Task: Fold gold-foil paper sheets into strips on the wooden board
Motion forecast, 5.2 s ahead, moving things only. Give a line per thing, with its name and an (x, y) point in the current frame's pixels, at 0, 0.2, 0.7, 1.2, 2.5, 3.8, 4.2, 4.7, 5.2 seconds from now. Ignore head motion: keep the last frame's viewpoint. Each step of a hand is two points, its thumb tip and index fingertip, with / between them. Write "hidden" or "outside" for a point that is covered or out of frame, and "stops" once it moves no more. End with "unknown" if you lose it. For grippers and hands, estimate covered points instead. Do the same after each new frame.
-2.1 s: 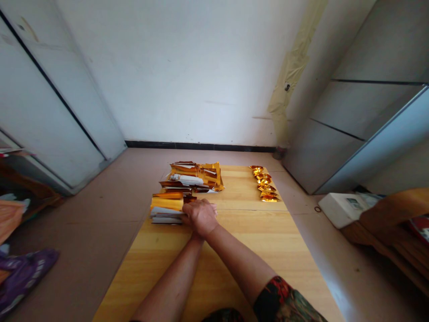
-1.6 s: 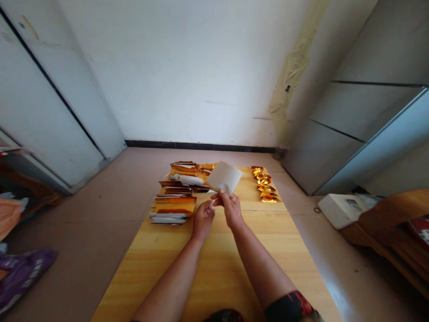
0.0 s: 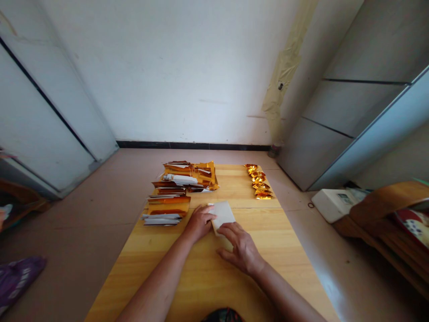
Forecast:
left hand: (209, 220)/(218, 217) (208, 218)/(216, 217) (209, 223)/(216, 216) (209, 212)/(212, 209) (213, 213)/(215, 215) (214, 220)/(215, 212) stops
right hand: (219, 252)/(216, 235) (227, 246)/(222, 223) (229, 232)/(225, 230) (228, 212)/(228, 206) (228, 211)/(228, 212) (225, 216)/(224, 216) (221, 220)/(221, 221) (219, 221)/(220, 221) (226, 223)/(223, 222)

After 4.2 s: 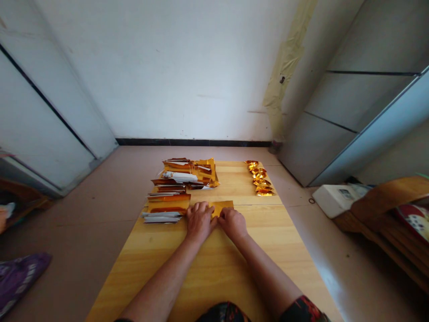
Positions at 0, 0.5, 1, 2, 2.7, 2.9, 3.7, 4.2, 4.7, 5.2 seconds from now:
left hand: (215, 217)/(215, 210) (212, 217)/(215, 208) (209, 218)/(214, 208) (209, 218)/(214, 207) (208, 217)/(214, 206) (207, 218)/(214, 206) (207, 219)/(215, 209) (205, 218)/(210, 207) (208, 218)/(210, 215) (206, 226)/(214, 226)
right hand: (222, 217)/(222, 218) (219, 218)/(221, 218) (226, 220)/(224, 219) (235, 213)/(232, 212) (219, 216)/(218, 214) (222, 217)/(220, 214) (232, 208)/(231, 195) (233, 212)/(227, 205) (232, 222)/(228, 224) (232, 232)/(224, 222)

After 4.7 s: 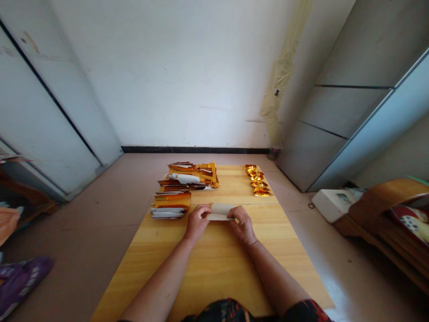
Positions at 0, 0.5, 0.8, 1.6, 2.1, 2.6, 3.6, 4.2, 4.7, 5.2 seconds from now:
left hand: (209, 216)/(212, 213) (208, 224)/(215, 224) (213, 218)/(215, 218) (212, 211)/(217, 203) (215, 218)/(219, 215) (214, 221)/(220, 219) (219, 219)/(208, 194) (216, 213)/(216, 205) (218, 211)/(219, 212) (224, 213)/(225, 212)
right hand: (232, 219)/(228, 220) (232, 229)/(224, 220) (230, 215)/(228, 215) (229, 207)/(227, 200) (228, 212)/(223, 201) (225, 214)/(224, 209) (224, 221)/(225, 220) (227, 210)/(230, 212) (228, 211)/(231, 213) unknown

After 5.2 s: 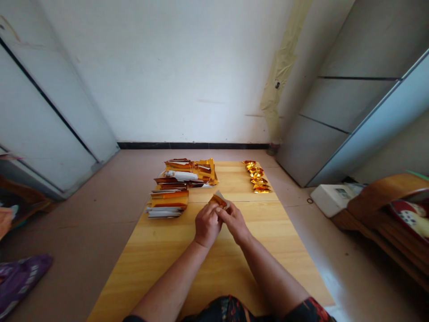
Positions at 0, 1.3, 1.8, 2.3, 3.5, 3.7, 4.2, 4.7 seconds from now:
gold-foil paper sheet with white back: (219, 201) (223, 217) (222, 220) (221, 219) (225, 217) (224, 216) stops
left hand: (223, 211)/(224, 210) (217, 211)/(213, 219) (213, 214)/(212, 218) (214, 213)/(212, 217) (221, 216)/(221, 219) (220, 216)/(221, 221) (220, 222)/(223, 215) (220, 221)/(223, 215)

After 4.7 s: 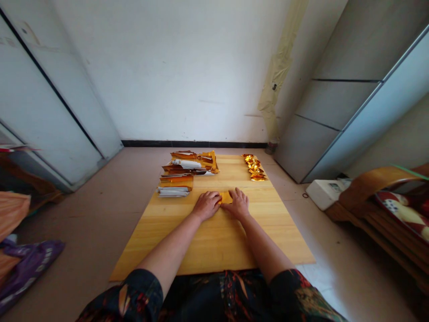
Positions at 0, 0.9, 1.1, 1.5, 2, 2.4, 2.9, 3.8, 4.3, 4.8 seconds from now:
left hand: (220, 204)/(223, 200) (219, 205)/(223, 199) (219, 204)/(223, 199) (218, 205)/(222, 199) (215, 205)/(223, 199) (214, 203)/(222, 198) (210, 206)/(217, 188) (211, 209)/(218, 209) (211, 196)/(212, 187) (210, 197)/(209, 185)
right hand: (222, 204)/(229, 192) (239, 205)/(241, 190) (239, 203)/(242, 189) (222, 205)/(231, 190) (228, 206)/(236, 189) (235, 202)/(235, 189) (233, 197)/(229, 195) (235, 215)/(229, 211) (232, 198)/(233, 188) (227, 206)/(225, 207)

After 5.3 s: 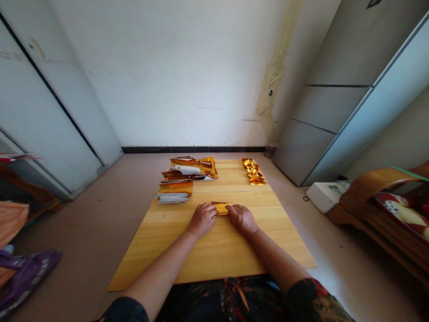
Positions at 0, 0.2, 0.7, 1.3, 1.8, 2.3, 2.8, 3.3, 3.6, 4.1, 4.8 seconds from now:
left hand: (214, 215)/(219, 214) (217, 215)/(218, 216) (214, 210)/(217, 211) (211, 209)/(213, 207) (211, 206)/(212, 200) (211, 205)/(212, 203) (211, 205)/(211, 205) (217, 210)/(217, 213) (212, 216)/(218, 213) stops
right hand: (229, 212)/(225, 211) (227, 214)/(228, 217) (232, 211)/(229, 213) (229, 205)/(229, 207) (229, 204)/(229, 202) (229, 204)/(230, 201) (229, 205)/(230, 206) (227, 206)/(225, 209) (228, 208)/(226, 209) (220, 211)/(226, 207) (236, 210)/(234, 207)

